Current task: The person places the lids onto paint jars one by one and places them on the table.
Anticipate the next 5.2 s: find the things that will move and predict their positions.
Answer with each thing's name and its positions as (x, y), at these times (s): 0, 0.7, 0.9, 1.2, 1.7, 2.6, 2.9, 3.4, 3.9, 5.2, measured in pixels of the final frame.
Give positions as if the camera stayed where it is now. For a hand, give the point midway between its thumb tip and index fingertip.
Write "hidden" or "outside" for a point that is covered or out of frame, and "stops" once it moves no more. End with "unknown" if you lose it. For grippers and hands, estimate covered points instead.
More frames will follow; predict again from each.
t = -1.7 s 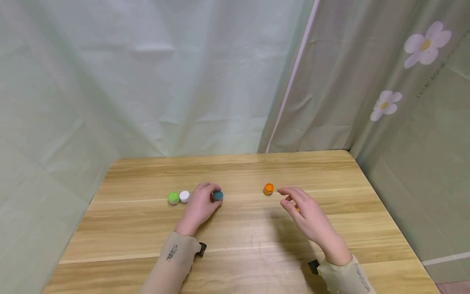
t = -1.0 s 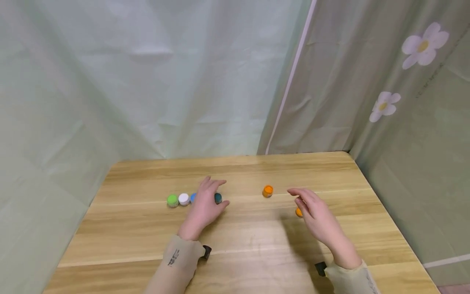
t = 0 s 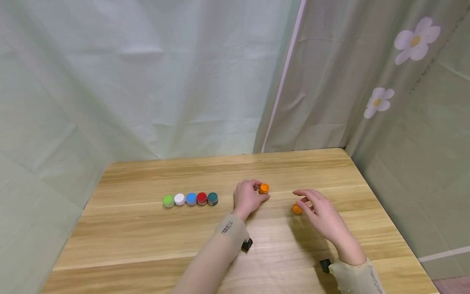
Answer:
orange paint jar: (264, 189) (254, 189) (244, 193) (238, 195) stops
orange jar lid: (297, 209) (297, 209) (297, 209) (297, 209) (296, 206) (249, 193) (246, 196) stops
left hand: (258, 190) (250, 190) (241, 192) (232, 196) stops
right hand: (288, 198) (288, 207) (288, 210) (287, 210) (282, 205) (238, 195) (235, 197) stops

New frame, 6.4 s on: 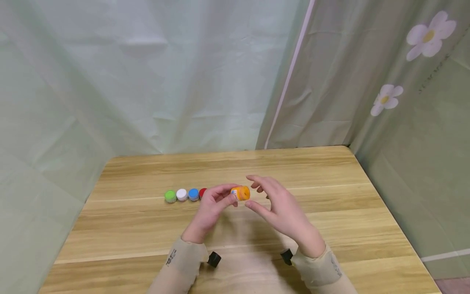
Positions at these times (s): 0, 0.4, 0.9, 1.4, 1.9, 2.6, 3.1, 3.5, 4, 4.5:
orange paint jar: (238, 194) (239, 196) (244, 199) (247, 202) (238, 197) (244, 200) (249, 207) (248, 203) (235, 190) (227, 194)
orange jar lid: (245, 193) (246, 195) (253, 198) (254, 201) (245, 196) (252, 199) (257, 209) (256, 203) (238, 188) (227, 192)
left hand: (231, 192) (233, 194) (239, 201) (241, 202) (233, 196) (239, 203) (245, 209) (244, 205) (231, 191) (221, 194)
right hand: (239, 191) (237, 197) (241, 203) (246, 202) (235, 198) (242, 205) (246, 201) (248, 195) (256, 189) (267, 195)

